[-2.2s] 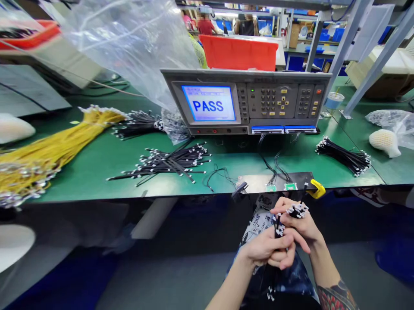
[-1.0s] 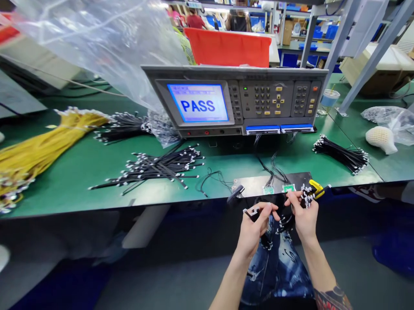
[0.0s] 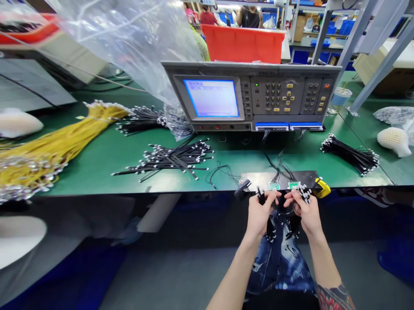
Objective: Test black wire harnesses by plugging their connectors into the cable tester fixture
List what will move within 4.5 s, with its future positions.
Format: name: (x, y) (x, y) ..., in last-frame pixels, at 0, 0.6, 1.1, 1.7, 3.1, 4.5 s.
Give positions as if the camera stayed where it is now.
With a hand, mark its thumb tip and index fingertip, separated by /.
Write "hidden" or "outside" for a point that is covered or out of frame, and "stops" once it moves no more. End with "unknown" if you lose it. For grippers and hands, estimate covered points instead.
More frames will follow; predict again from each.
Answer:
small bunch of black wire harnesses: (266, 214) (276, 225) (263, 228) (268, 232) (267, 214) (255, 225)
thick bunch of black wire harnesses: (299, 209) (295, 219) (310, 214) (304, 205) (306, 210) (310, 207)
left hand: (280, 189)/(279, 200) (289, 210)/(285, 225) (278, 209)/(277, 208) (281, 208)/(283, 207) (280, 191)/(281, 197) (271, 205)/(271, 208)
right hand: (291, 189)/(286, 199) (279, 207)/(281, 210) (310, 190)/(305, 193) (294, 189)/(292, 194) (297, 191)/(293, 194) (304, 190)/(304, 196)

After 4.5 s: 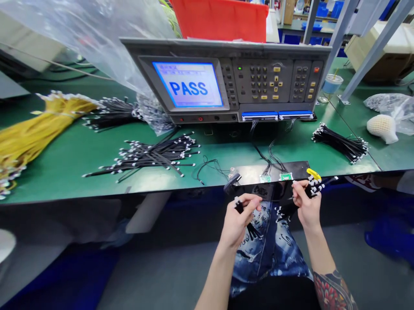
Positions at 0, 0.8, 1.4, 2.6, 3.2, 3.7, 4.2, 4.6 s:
small bunch of black wire harnesses: (246, 220) (256, 212) (257, 207) (256, 212) (263, 227) (247, 225) (252, 211) (257, 206)
thick bunch of black wire harnesses: (301, 198) (296, 195) (296, 196) (296, 201) (293, 206) (293, 197) stops
left hand: (262, 198)/(262, 201) (272, 192)/(275, 198) (268, 184)/(272, 189) (272, 193)/(273, 200) (279, 201)/(280, 213) (262, 202)/(265, 208) (264, 193)/(267, 202) (268, 184)/(271, 191)
right hand: (295, 181)/(295, 187) (286, 180)/(286, 187) (286, 180)/(285, 186) (293, 185)/(289, 197) (286, 192)/(282, 192) (289, 181)/(284, 187) (285, 180)/(282, 187) (285, 180)/(281, 186)

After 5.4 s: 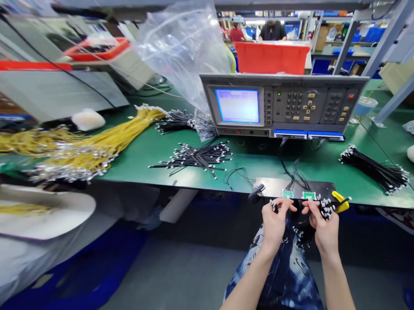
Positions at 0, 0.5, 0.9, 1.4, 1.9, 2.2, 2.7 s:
small bunch of black wire harnesses: (278, 220) (275, 231) (286, 264) (287, 251) (290, 252) (270, 250) (278, 237)
thick bunch of black wire harnesses: (317, 219) (318, 228) (328, 239) (327, 231) (324, 222) (322, 219) (318, 216)
left hand: (290, 198)/(294, 205) (294, 209)/(294, 220) (308, 238)/(306, 241) (307, 230)/(306, 243) (308, 230)/(307, 242) (290, 233)/(288, 234) (292, 216)/(293, 224)
right hand: (309, 199)/(304, 204) (313, 208)/(309, 217) (319, 223)/(316, 221) (314, 212)/(310, 214) (318, 207)/(309, 206) (313, 200)/(307, 204) (309, 198)/(303, 204)

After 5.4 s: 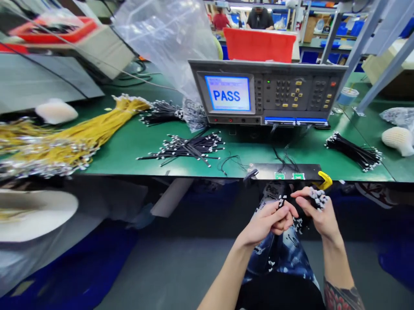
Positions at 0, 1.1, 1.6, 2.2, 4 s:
small bunch of black wire harnesses: (277, 228) (260, 215) (263, 213) (270, 200) (259, 234)
thick bunch of black wire harnesses: hidden (306, 194) (305, 195) (305, 193) (337, 226)
left hand: (294, 207)/(294, 218) (276, 195)/(272, 199) (271, 194)/(273, 197) (284, 181)/(284, 188) (289, 251)/(281, 230)

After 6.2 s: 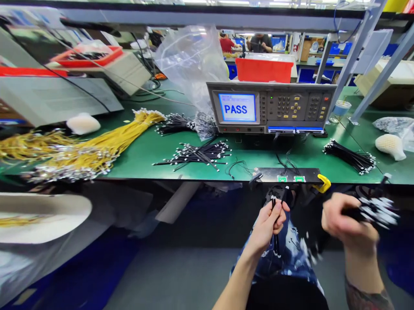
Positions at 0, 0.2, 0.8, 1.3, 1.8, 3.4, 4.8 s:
small bunch of black wire harnesses: (275, 226) (280, 225) (262, 221) (268, 213) (269, 211) (270, 218) (273, 198)
thick bunch of black wire harnesses: (349, 222) (312, 207) (306, 197) (306, 195) (303, 194) (337, 231) (305, 197)
left hand: (284, 202)/(286, 212) (291, 201)/(292, 210) (276, 203)/(275, 207) (278, 195)/(279, 201) (283, 191)/(285, 201) (284, 192)/(286, 199) (285, 180)/(286, 187)
right hand: (324, 206)/(324, 216) (300, 192)/(294, 195) (300, 182)/(296, 188) (298, 182)/(295, 190) (297, 181)/(294, 188) (327, 226)/(320, 229) (298, 180)/(293, 187)

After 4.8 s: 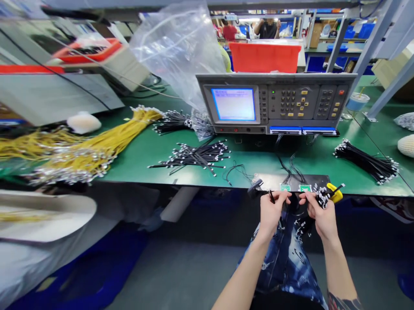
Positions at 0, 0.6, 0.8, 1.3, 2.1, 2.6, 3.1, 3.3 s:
small bunch of black wire harnesses: (276, 209) (281, 235) (283, 242) (287, 232) (274, 230) (268, 215) (273, 211) (274, 208)
thick bunch of black wire harnesses: (313, 209) (322, 221) (311, 223) (314, 222) (314, 215) (314, 205) stops
left hand: (290, 189)/(292, 196) (299, 219)/(299, 224) (304, 226)/(298, 237) (302, 210)/(300, 222) (293, 213)/(295, 221) (277, 199)/(278, 202) (288, 196)/(289, 203) (288, 194)/(289, 201)
right hand: (305, 190)/(299, 195) (312, 208)/(311, 207) (291, 213)/(289, 212) (302, 204)/(298, 206) (313, 193)/(305, 196) (305, 191)/(298, 193) stops

